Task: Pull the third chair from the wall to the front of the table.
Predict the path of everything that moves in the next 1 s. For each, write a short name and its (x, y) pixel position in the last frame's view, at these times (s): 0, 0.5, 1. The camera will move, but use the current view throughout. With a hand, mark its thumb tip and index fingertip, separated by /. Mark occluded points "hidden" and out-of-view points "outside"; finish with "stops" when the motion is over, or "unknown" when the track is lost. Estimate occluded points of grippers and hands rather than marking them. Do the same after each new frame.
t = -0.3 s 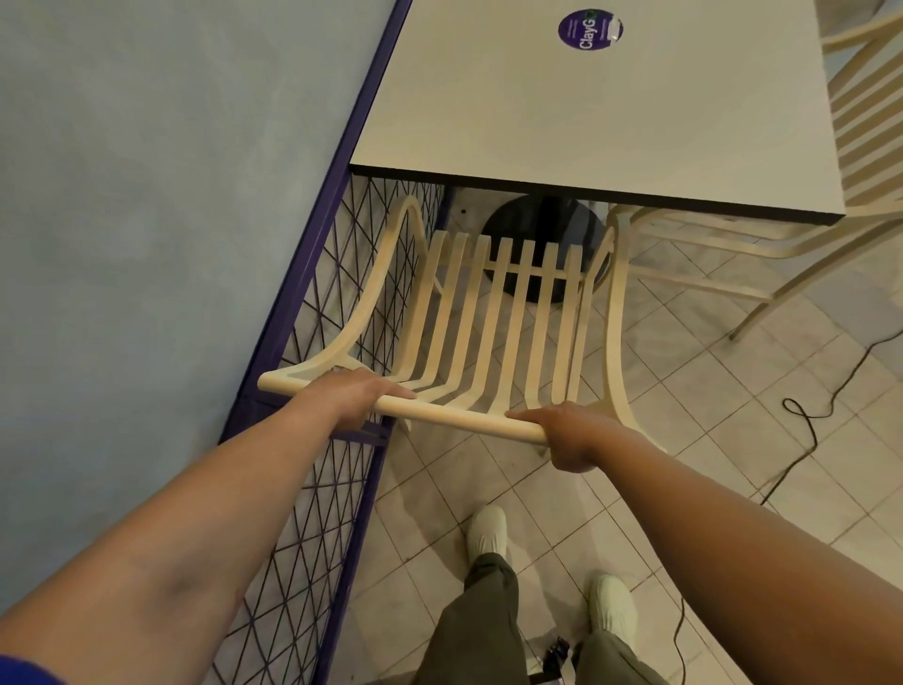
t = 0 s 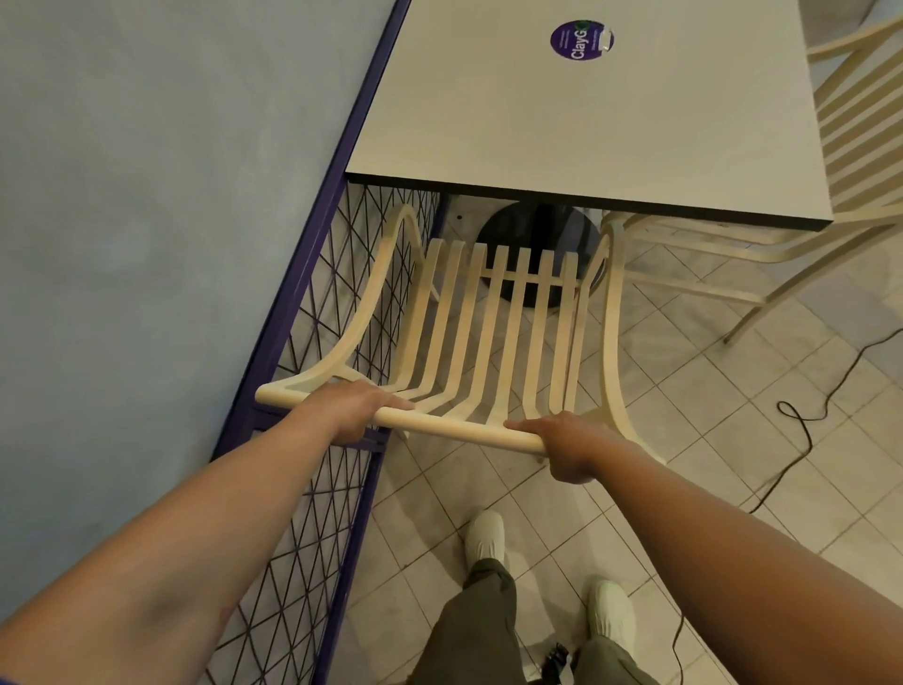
cream slatted plastic armchair: (478, 345) (479, 323) (484, 326)
left hand: (356, 423)/(416, 400) (357, 392)/(415, 374) (363, 398)/(422, 380)
right hand: (551, 460)/(507, 415) (544, 433)/(503, 390) (555, 437)/(511, 393)

